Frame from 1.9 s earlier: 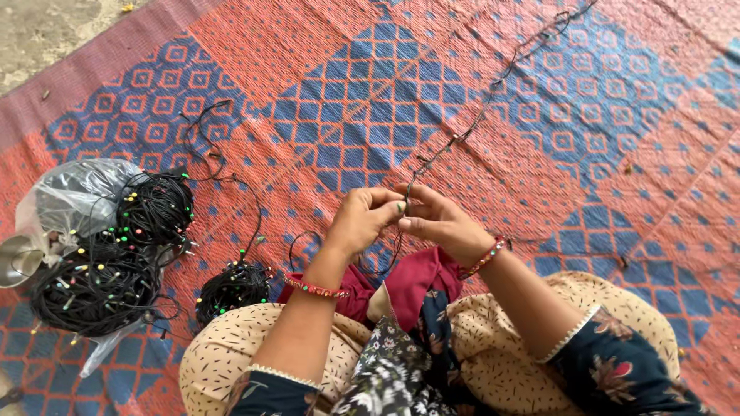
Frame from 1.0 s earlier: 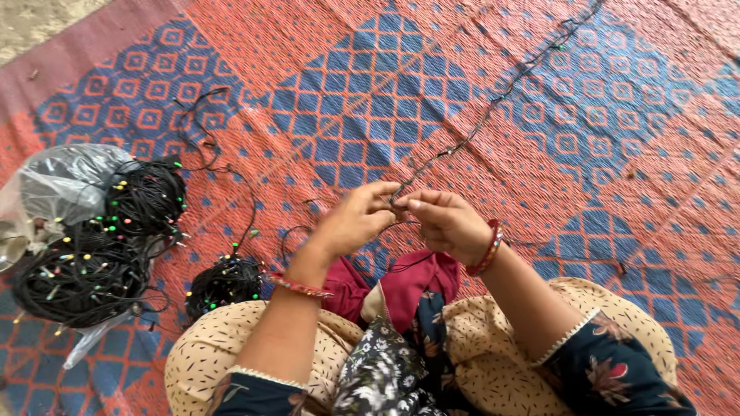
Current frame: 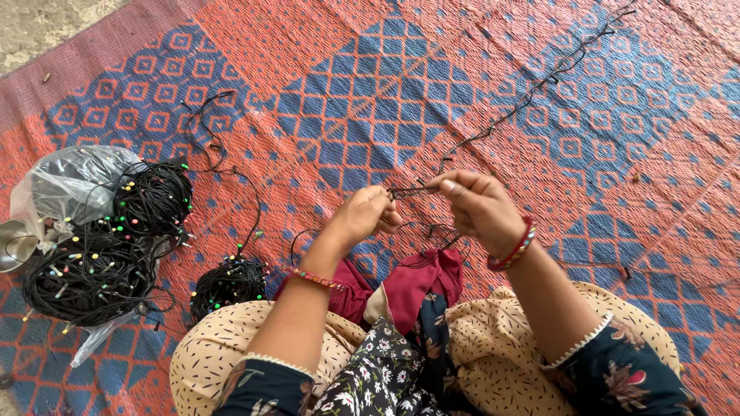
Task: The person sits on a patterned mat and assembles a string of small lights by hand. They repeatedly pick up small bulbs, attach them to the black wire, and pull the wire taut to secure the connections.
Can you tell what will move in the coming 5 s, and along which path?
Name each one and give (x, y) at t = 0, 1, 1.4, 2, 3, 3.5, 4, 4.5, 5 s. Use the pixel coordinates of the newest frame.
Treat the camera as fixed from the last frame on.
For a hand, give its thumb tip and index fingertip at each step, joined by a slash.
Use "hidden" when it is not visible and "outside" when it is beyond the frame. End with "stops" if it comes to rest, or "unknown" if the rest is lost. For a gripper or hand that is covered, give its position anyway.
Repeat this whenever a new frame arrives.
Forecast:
black string light strand: (414, 190) (383, 178) (397, 173) (425, 193) (428, 186) (426, 152) (417, 170) (419, 180) (410, 183)
left hand: (385, 192)/(392, 208) (349, 153)/(371, 151) (323, 142)/(334, 151) (410, 218)/(419, 230) (407, 212)/(397, 208) (395, 192)/(395, 185) (386, 202)/(403, 191) (378, 177)/(397, 169) (385, 187)/(388, 184)
right hand: (447, 185)/(431, 189) (416, 211)/(399, 217) (523, 206)/(513, 180) (446, 179)/(422, 176) (475, 168)/(448, 159) (436, 195)/(441, 151) (424, 208)/(428, 159) (425, 213)/(399, 168) (460, 176)/(455, 167)

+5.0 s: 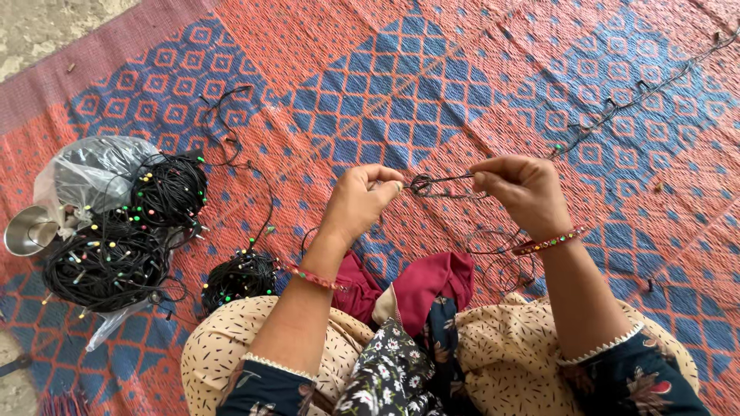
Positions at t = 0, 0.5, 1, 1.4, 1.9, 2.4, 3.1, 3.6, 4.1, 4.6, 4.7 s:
black string light strand: (425, 183) (423, 177) (447, 179) (452, 166) (453, 170) (453, 165) (416, 193) (403, 178) (427, 190) stops
left hand: (400, 186)/(403, 183) (384, 173)/(392, 175) (400, 191)/(392, 190) (399, 185)/(385, 189) (403, 170)/(383, 190) (424, 206)/(415, 207) (405, 186)/(400, 193) (398, 179)/(415, 171) (419, 191)/(428, 172) (415, 193)/(426, 185) (421, 184)/(430, 189)
right hand: (477, 178)/(473, 168) (483, 178)/(483, 171) (488, 166)/(488, 166) (517, 151)/(515, 151) (521, 148)/(515, 153) (516, 150)/(497, 155) (478, 187)/(464, 193) (460, 214)/(444, 195) (428, 206)/(417, 194) (441, 198)/(430, 191) (441, 198)/(430, 191)

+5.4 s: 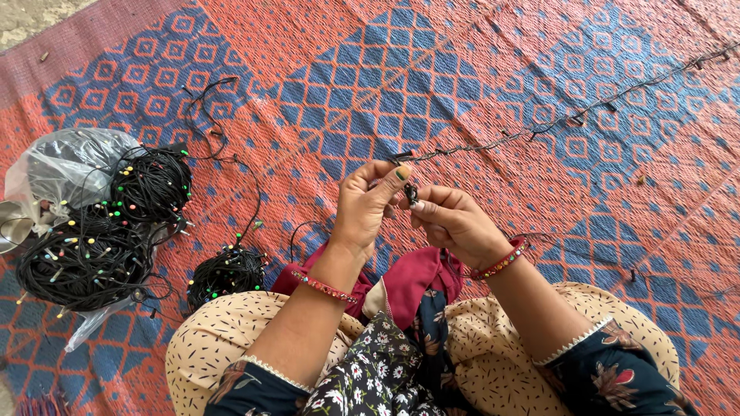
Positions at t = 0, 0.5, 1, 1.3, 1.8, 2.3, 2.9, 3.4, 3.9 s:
black string light strand: (410, 192) (410, 186) (399, 189) (397, 199) (408, 182) (403, 199) (410, 187) (403, 179) (398, 182)
left hand: (404, 170)/(401, 175) (386, 158)/(387, 166) (394, 173)/(381, 162) (387, 164)/(383, 165) (410, 189)/(403, 137) (399, 190)/(394, 150) (388, 194)/(416, 159) (386, 188)/(398, 142) (391, 181)/(383, 125)
right hand: (420, 204)/(409, 201) (424, 194)/(416, 198) (412, 203)/(411, 211) (408, 214)/(411, 225) (422, 210)/(421, 225) (407, 227)/(392, 235) (436, 207)/(420, 218) (423, 205)/(410, 216) (407, 225)/(396, 240)

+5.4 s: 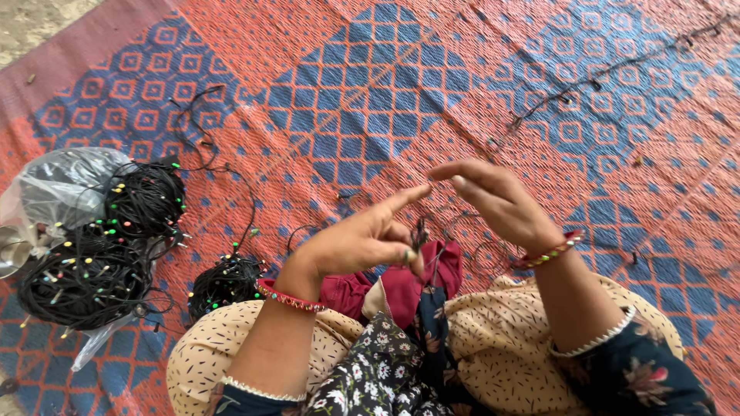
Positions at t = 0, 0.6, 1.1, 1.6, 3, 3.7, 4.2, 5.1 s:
black string light strand: (420, 235) (402, 217) (411, 205) (410, 215) (415, 200) (413, 194) (422, 197) (416, 196)
left hand: (406, 256)/(425, 187) (385, 225)/(390, 174) (394, 210)/(402, 202) (405, 213)/(413, 202) (408, 201)/(422, 183) (401, 184)/(411, 207) (413, 195)/(415, 198) (397, 202)/(407, 189)
right hand: (452, 184)/(432, 177) (419, 218)/(419, 231) (420, 209)/(416, 206) (419, 219)/(414, 234) (421, 204)/(410, 210) (420, 194)/(427, 187) (420, 215)/(415, 203) (428, 202)/(427, 198)

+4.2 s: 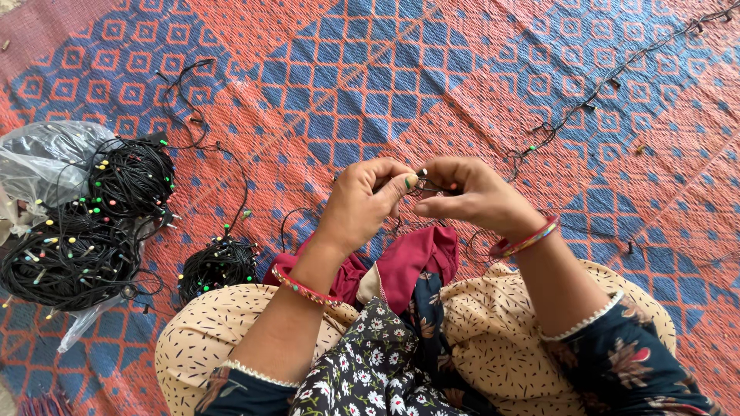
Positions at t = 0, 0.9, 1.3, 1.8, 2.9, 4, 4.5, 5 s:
left hand: (414, 180)/(416, 184) (397, 188)/(407, 175) (399, 183)/(411, 160) (395, 186)/(379, 118) (402, 178)/(415, 183) (418, 199)/(418, 189) (411, 186)/(410, 190) (402, 182)/(410, 183)
right hand: (420, 201)/(415, 188) (428, 188)/(428, 183) (429, 187)/(429, 181) (429, 184)/(427, 178) (438, 175)/(428, 180) (437, 167)/(427, 173) (428, 183)/(414, 175) (430, 184)/(429, 192)

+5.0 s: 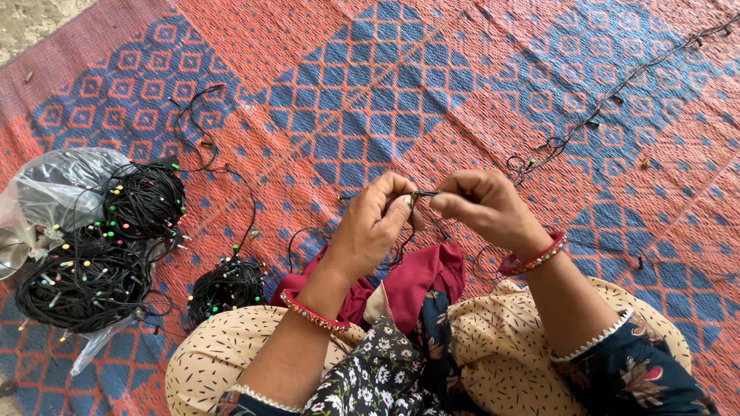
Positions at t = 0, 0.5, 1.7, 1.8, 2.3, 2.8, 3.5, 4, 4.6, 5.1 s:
black string light strand: (421, 194) (425, 197) (411, 189) (415, 196) (426, 191) (418, 199) (429, 188) (437, 184) (429, 185) (441, 152)
left hand: (408, 198)/(415, 198) (416, 207)/(416, 200) (393, 180)/(401, 195) (397, 184)/(398, 200) (406, 197)/(408, 199) (409, 196)/(409, 198) (415, 202)/(416, 199) (431, 200)/(425, 196) (413, 193)/(416, 176) (380, 181)/(379, 182)
right hand: (435, 198)/(435, 206) (439, 187)/(431, 192) (428, 201)/(418, 199) (436, 196)/(430, 194) (445, 181)/(441, 182) (422, 209)/(415, 211) (441, 181)/(426, 191) (460, 163)/(442, 178) (456, 166)/(443, 181) (504, 134)/(481, 147)

